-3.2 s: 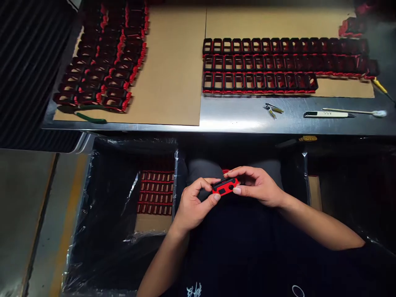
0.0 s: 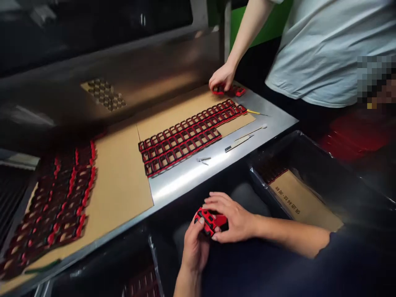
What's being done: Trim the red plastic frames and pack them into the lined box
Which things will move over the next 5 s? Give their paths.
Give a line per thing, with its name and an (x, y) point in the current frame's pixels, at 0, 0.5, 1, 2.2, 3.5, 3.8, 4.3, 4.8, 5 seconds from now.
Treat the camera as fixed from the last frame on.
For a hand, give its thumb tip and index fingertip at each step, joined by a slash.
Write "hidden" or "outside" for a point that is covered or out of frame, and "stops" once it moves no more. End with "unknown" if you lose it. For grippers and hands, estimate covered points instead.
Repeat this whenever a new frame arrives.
red and black plastic frame: (200, 219) (200, 235) (205, 254) (204, 256) stops
red and black plastic frame: (211, 221) (208, 227) (205, 233) (208, 233) (201, 234) stops
left hand: (205, 216)/(207, 210) (205, 231)/(201, 221) (207, 237)/(210, 236) (218, 249)/(217, 231) (220, 250)/(199, 222) (219, 249)/(199, 222) (219, 250)/(198, 223) (228, 256)/(191, 226) (228, 254)/(197, 223)
right hand: (215, 241)/(201, 208) (221, 250)/(204, 212) (219, 257)/(199, 219) (216, 223)/(223, 239) (218, 251)/(218, 254) (221, 249)/(217, 251) (213, 253)/(212, 241) (219, 236)/(208, 239) (219, 235)/(208, 237)

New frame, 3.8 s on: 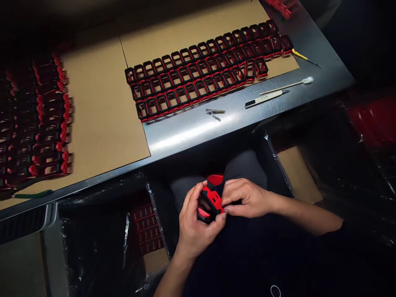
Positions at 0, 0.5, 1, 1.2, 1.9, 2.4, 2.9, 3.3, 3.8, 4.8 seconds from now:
red and black plastic frame: (204, 214) (206, 213) (204, 215) (205, 214) (207, 211) (206, 208) (209, 211) (204, 212) (199, 218) (209, 220)
red and black plastic frame: (212, 200) (212, 199) (213, 201) (215, 200) (214, 201) (215, 200) (217, 199) (213, 201) (208, 206) (222, 209)
metal nail clipper: (214, 113) (214, 113) (214, 113) (214, 113) (214, 113) (214, 113) (214, 113) (214, 113) (214, 115) (237, 207)
left hand: (220, 208)/(203, 182) (220, 209)/(203, 183) (231, 216)/(195, 186) (231, 215)/(202, 182) (232, 213)/(210, 185) (232, 209)/(208, 185) (226, 207)/(211, 186) (223, 213)/(207, 186) (219, 219)/(198, 191) (226, 219)/(214, 191)
right hand: (224, 210)/(219, 210) (218, 213)/(215, 200) (223, 198)/(209, 198) (223, 197)/(209, 196) (222, 198)/(213, 201) (221, 198)/(211, 205) (220, 203)/(219, 195) (217, 194)/(215, 191) (213, 123)/(219, 109) (241, 216)/(235, 214)

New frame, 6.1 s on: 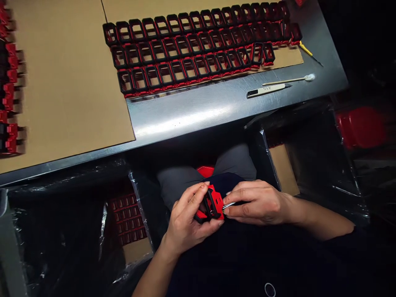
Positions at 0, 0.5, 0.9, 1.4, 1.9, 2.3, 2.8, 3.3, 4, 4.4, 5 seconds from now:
red and black plastic frame: (202, 214) (190, 218) (183, 224) (185, 225) (193, 213) (195, 209) (199, 201) (205, 184) (211, 175) (221, 170) (204, 193)
red and black plastic frame: (214, 203) (201, 208) (192, 215) (195, 216) (205, 202) (206, 198) (212, 192) (258, 162) (265, 156) (287, 153) hidden
metal nail clipper: (231, 206) (223, 188) (212, 114) (213, 105) (215, 99) stops
left hand: (220, 214)/(209, 184) (214, 221)/(194, 191) (206, 229)/(176, 194) (210, 224)/(182, 198) (216, 216)/(194, 188) (216, 213)/(198, 185) (215, 204)/(199, 178) (214, 182)/(209, 162) (220, 173)/(211, 164) (220, 151)/(223, 150) (199, 172)/(210, 174)
right hand: (233, 220)/(228, 215) (230, 197)/(229, 193) (216, 121)/(218, 118) (215, 110)/(217, 108) (214, 201)/(207, 203) (215, 202)/(205, 198) (217, 195)/(207, 193) (257, 166)/(247, 157) (268, 154)/(270, 153) (244, 183)/(235, 169) (208, 190)/(200, 194)

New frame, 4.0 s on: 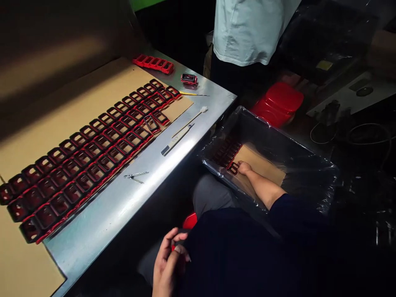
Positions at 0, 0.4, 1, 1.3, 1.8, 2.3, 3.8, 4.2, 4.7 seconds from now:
red and black plastic frame: (175, 247) (166, 251) outside outside (162, 286) (160, 288) (169, 278) stops
red and black plastic frame: (234, 167) (218, 184) hidden hidden hidden hidden hidden hidden hidden
left hand: (179, 241)/(175, 230) (152, 236)/(163, 223) (137, 280)/(158, 263) (124, 292)/(155, 258) (149, 292)/(162, 257) outside/(155, 264) (172, 295)/(167, 273) (173, 292)/(165, 268) (178, 290)/(166, 263)
right hand: (235, 164)/(237, 161) (199, 243)/(189, 227) (155, 292)/(158, 295) (146, 296)/outside (150, 292)/(168, 291) (157, 286)/(170, 281) (175, 288)/(169, 289) (176, 286)/(170, 293) (174, 286)/(169, 296)

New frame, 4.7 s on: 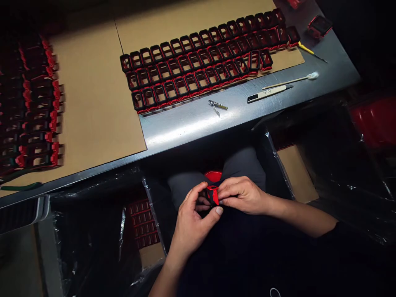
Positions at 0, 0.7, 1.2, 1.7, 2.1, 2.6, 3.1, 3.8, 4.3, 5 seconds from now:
red and black plastic frame: (212, 196) (209, 194) (210, 195) (211, 196) (211, 195) (213, 196) (212, 195) (209, 197) (205, 196) (214, 203)
metal nail clipper: (217, 106) (217, 106) (217, 106) (217, 106) (217, 106) (217, 106) (217, 106) (217, 106) (217, 107) (232, 201)
left hand: (219, 205)/(208, 184) (216, 206)/(205, 181) (211, 204)/(204, 183) (209, 205)/(208, 184) (212, 206)/(204, 183) (210, 205)/(208, 183) (217, 206)/(210, 184) (220, 202)/(205, 177) (211, 202)/(194, 181) (219, 217)/(206, 185)
right hand: (219, 201)/(212, 204) (220, 198)/(212, 197) (221, 194)/(215, 194) (218, 195)/(213, 194) (217, 195)/(213, 193) (217, 192)/(213, 192) (217, 201)/(216, 197) (216, 198)/(213, 201) (215, 117)/(222, 104) (234, 211)/(232, 205)

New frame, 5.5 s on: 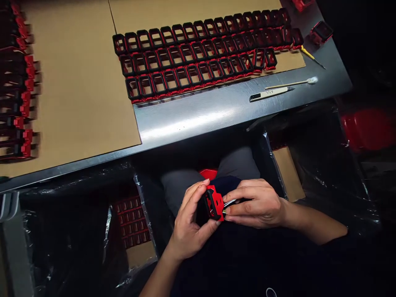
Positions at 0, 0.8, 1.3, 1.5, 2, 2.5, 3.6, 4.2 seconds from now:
red and black plastic frame: (214, 203) (216, 204) (196, 210) (195, 214) (205, 212) (206, 214) stops
metal nail clipper: (231, 205) (232, 211) (214, 120) (210, 105) stops
left hand: (218, 215)/(207, 185) (222, 219)/(210, 187) (208, 221)/(184, 194) (208, 222)/(181, 200) (209, 212)/(197, 210) (211, 213)/(203, 211) (213, 217)/(204, 210) (213, 218)/(201, 209)
right hand: (227, 219)/(227, 215) (236, 220)/(229, 219) (214, 125)/(217, 121) (212, 113)/(213, 109) (210, 210)/(204, 207) (212, 211)/(206, 211) (211, 211)/(209, 211) (216, 211)/(208, 214)

